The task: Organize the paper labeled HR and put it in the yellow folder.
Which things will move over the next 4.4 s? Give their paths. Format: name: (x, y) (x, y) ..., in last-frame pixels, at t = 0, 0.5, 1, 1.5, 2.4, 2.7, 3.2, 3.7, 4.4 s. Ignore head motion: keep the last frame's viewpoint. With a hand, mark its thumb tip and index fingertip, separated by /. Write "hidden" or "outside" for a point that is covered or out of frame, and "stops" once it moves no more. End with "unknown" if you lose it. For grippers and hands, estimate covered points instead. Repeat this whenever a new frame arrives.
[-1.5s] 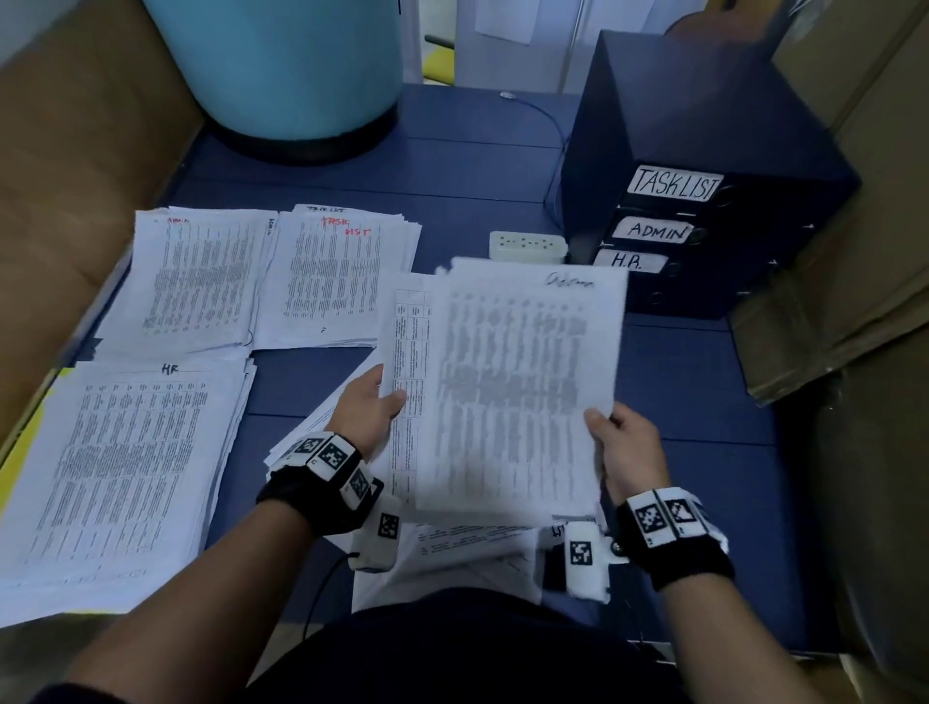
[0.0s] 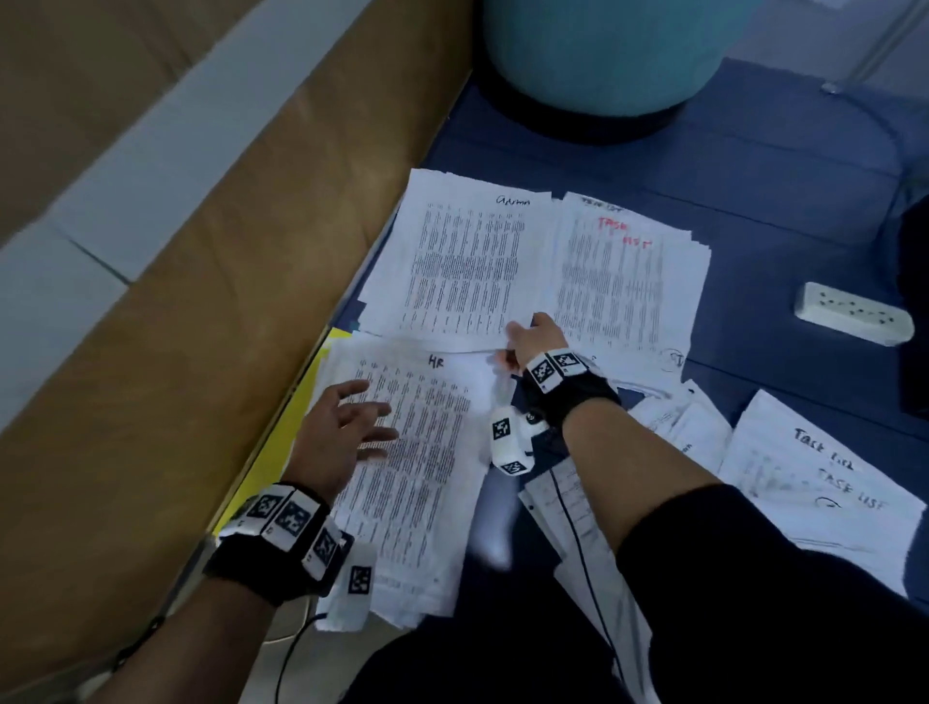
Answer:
printed sheets with sideways TASK LIST label: hidden (757, 603) (786, 615) (852, 614) (825, 506) (900, 493) (887, 508) (754, 454) (640, 283)
left hand: (369, 400)/(369, 381) (541, 432)/(551, 417) (696, 541)/(687, 499) (714, 538)/(703, 472) (667, 462)/(695, 455) (654, 440)/(682, 430) (663, 437)/(693, 431) (652, 441)/(646, 400) (551, 341)/(538, 310)
right hand: (509, 327)/(513, 322) (691, 453)/(694, 460) (918, 676)/(926, 671) outside (897, 598)/(897, 582) outside outside (828, 536)/(859, 525) (686, 357)/(680, 355)

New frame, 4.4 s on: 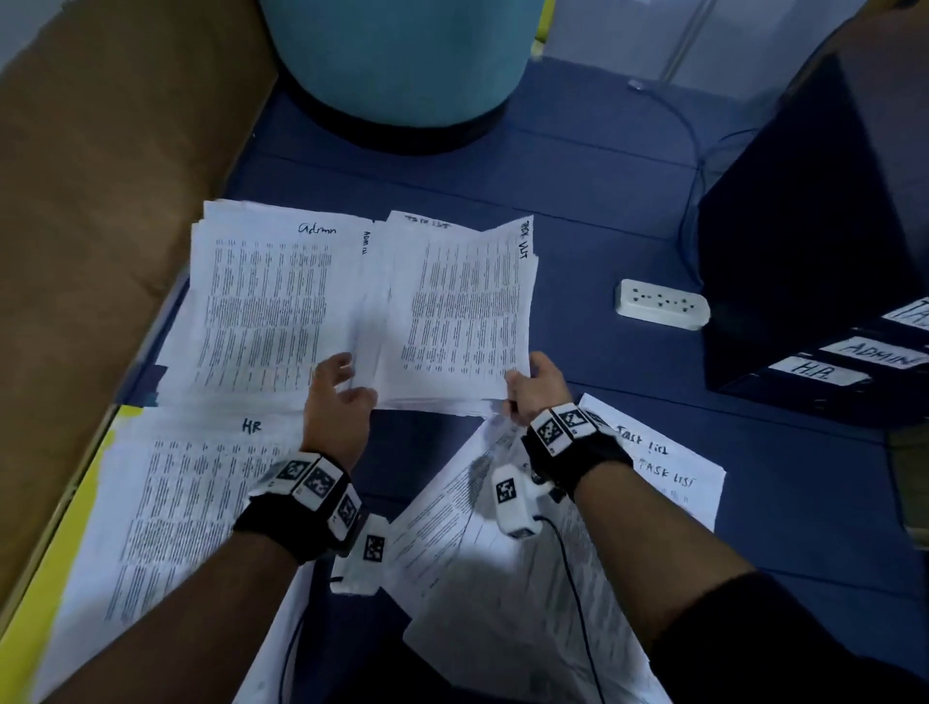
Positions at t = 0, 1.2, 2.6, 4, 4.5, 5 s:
printed sheets headed TASK LIST: (660, 479) (614, 548) (541, 505) (589, 550) (477, 444) (436, 312)
left hand: (367, 387)/(350, 355) (565, 557)/(559, 510) (473, 538)/(481, 519) (517, 551)/(500, 511) (403, 486)/(380, 459) (297, 481)/(297, 453)
right hand: (513, 376)/(508, 374) (670, 612)/(699, 605) (698, 588)/(716, 557) (708, 559)/(680, 561) (559, 520)/(545, 504) (501, 364)/(502, 356)

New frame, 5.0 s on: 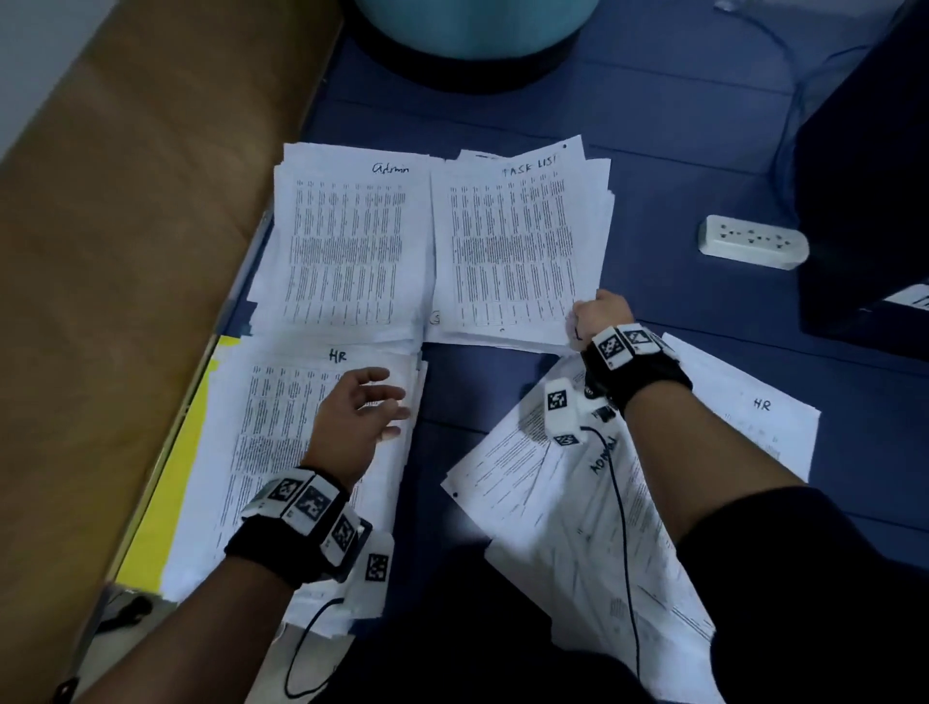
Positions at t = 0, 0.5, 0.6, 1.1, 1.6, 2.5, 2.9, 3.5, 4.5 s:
printed sheets labeled HR: (748, 428) (748, 428) (748, 428) (679, 474) (693, 468) (681, 433) (581, 406) (650, 431) (637, 405)
left hand: (389, 402)/(388, 376) (483, 408)/(490, 386) (529, 421)/(539, 400) (643, 499)/(634, 459) (662, 517)/(636, 469) (638, 452)/(632, 416) (534, 435)/(519, 403) (594, 446)/(594, 423) (599, 442)/(599, 413)
right hand: (578, 301)/(580, 293) (641, 352)/(653, 368) (690, 404)/(700, 416) (755, 556)/(799, 547) (801, 553)/(812, 532) (825, 518)/(815, 526) (762, 549)/(806, 524) (901, 529)/(883, 546) outside

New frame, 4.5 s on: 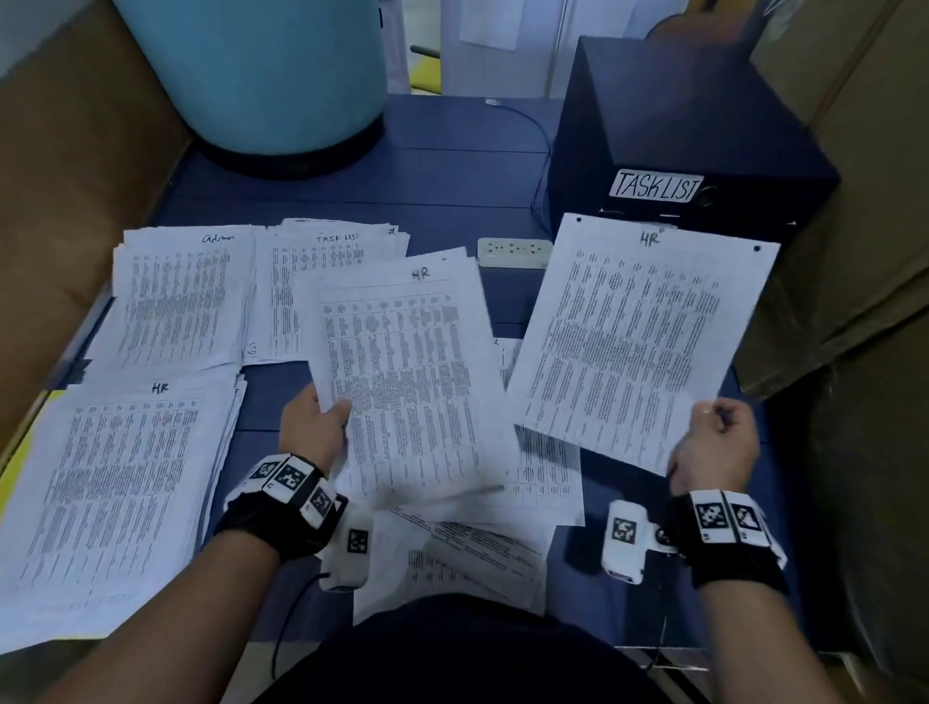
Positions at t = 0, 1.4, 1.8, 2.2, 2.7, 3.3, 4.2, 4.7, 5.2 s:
printed sheets labeled HR: (409, 380) (165, 477) (106, 491) stops
printed sheets labeled HR: (544, 464) (544, 464) (544, 464) (544, 464) (544, 464) (502, 420) (356, 411) (385, 406) (437, 387)
left hand: (345, 401)/(349, 380) (50, 515)/(47, 485) outside (149, 466)/(155, 448) (411, 454)/(418, 429) (437, 460)/(420, 428) (287, 447)/(288, 425) (313, 437)/(321, 425) (315, 427)/(322, 412)
right hand: (706, 399)/(696, 397) (241, 492)/(223, 486) (183, 499)/(177, 501) (282, 462)/(301, 476) (544, 465)/(575, 465) (574, 451)/(578, 454) (508, 474)/(561, 449) (570, 449)/(583, 461) (600, 416)/(592, 433)

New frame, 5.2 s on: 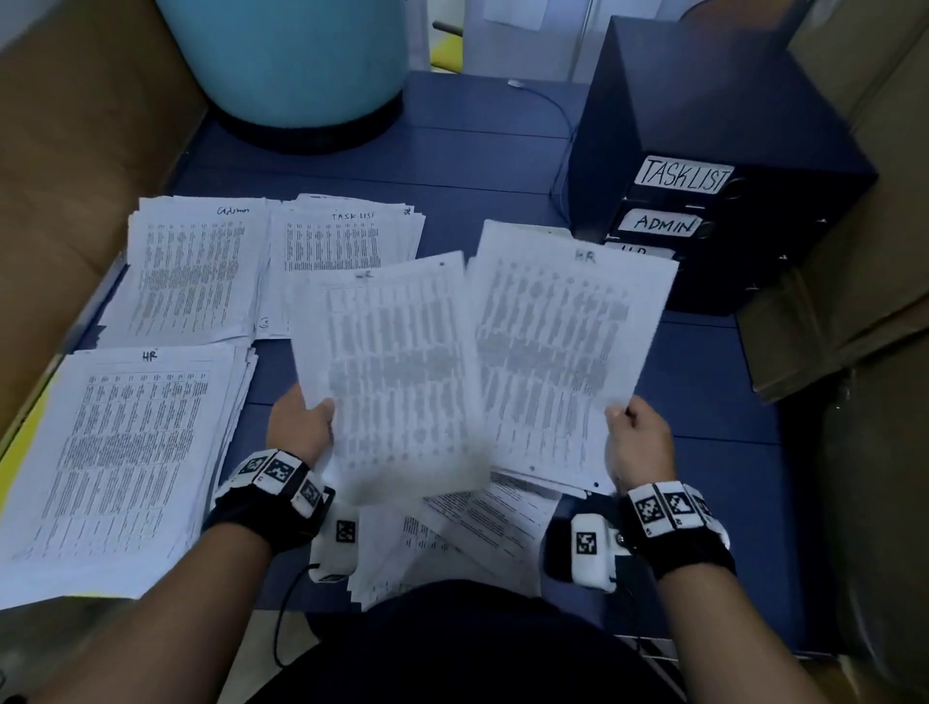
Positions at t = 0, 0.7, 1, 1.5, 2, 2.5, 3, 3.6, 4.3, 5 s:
printed sheets labeled HR: (450, 370) (474, 370) (485, 360) (459, 358) (452, 378) (295, 407) (121, 463) stops
printed sheets labeled ADMIN in capitals: (401, 423) (401, 423) (401, 423) (401, 423) (401, 423) (401, 423) (401, 423) (401, 423) (453, 434) (392, 417)
left hand: (327, 403)/(334, 388) (375, 372)/(382, 362) (372, 381)/(373, 363) (368, 376)/(366, 360) (350, 368)/(366, 395) (196, 438)/(202, 408) outside (285, 424)/(296, 403) (389, 460)/(368, 410) (328, 417)/(318, 396)
right hand: (613, 407)/(604, 424) (558, 402)/(546, 408) (601, 386)/(590, 395) (653, 386)/(641, 395) (529, 409)/(517, 391) (341, 417)/(361, 399) (191, 464)/(189, 462) (417, 433)/(433, 438) (529, 435)/(528, 431) (457, 424)/(465, 434)

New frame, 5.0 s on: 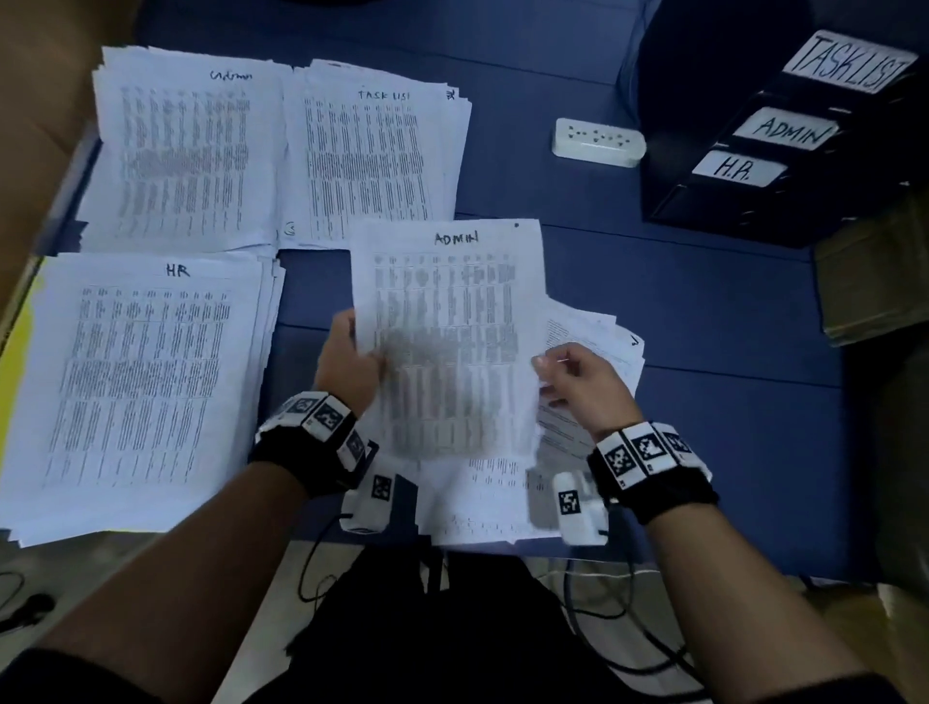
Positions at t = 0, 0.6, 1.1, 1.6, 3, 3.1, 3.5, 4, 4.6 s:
printed sheets labeled ADMIN in capitals: (450, 345) (402, 354) (409, 354) (398, 353) (311, 288) (278, 260) (201, 137) (194, 159) (194, 159)
left hand: (383, 344)/(369, 319) (341, 375)/(353, 366) (341, 381)/(348, 361) (339, 379)/(341, 355) (243, 359)/(230, 339) (207, 338)/(189, 314) (91, 313)/(76, 287) (194, 301)/(193, 275) (455, 378)/(451, 352)
right hand: (534, 357)/(544, 369) (606, 329)/(601, 321) (555, 345)/(543, 332) (491, 356)/(482, 356) (411, 338)/(397, 327) (384, 312)/(368, 299) (281, 216)/(282, 197) (320, 212)/(331, 227) (588, 391)/(603, 389)

